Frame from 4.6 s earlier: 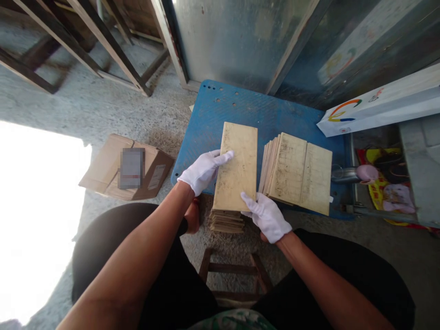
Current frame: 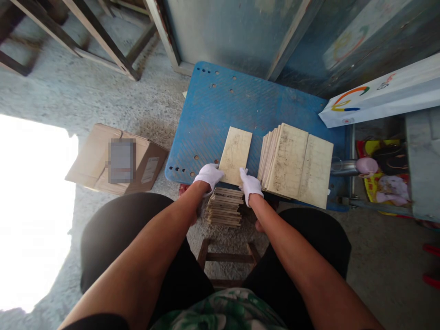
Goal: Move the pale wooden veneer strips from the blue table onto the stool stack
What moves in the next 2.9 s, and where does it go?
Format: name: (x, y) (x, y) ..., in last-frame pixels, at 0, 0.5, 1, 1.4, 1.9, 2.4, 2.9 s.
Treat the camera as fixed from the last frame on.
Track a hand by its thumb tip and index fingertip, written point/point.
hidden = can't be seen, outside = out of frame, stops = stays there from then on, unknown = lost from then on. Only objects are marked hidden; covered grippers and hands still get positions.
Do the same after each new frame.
pale wooden veneer strip: (234, 156) (236, 151) (241, 154) (238, 166) (272, 261) (256, 282) (220, 252)
left hand: (223, 175)/(224, 171) (229, 164)/(231, 166) (232, 146)/(238, 145) (234, 162)/(233, 160) (259, 268)/(257, 257) (234, 288)/(238, 281) (211, 246)/(215, 224)

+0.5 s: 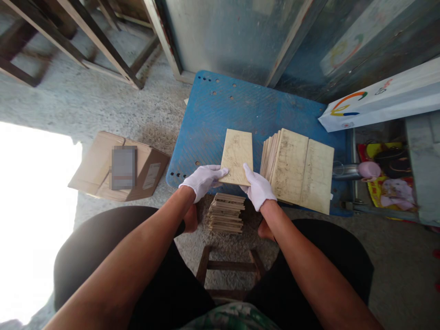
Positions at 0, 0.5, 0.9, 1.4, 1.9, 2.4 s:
pale wooden veneer strip: (237, 157) (242, 160) (240, 172) (275, 271) (259, 292) (221, 260)
left hand: (230, 170)/(233, 172) (233, 153)/(239, 151) (235, 169)/(235, 166) (262, 278)/(259, 266) (236, 299)/(241, 291) (213, 254)/(216, 231)
right hand: (246, 164)/(239, 171) (252, 186)/(244, 183) (243, 207)/(240, 203) (313, 278)/(298, 230) (274, 310)/(270, 286) (226, 262)/(232, 256)

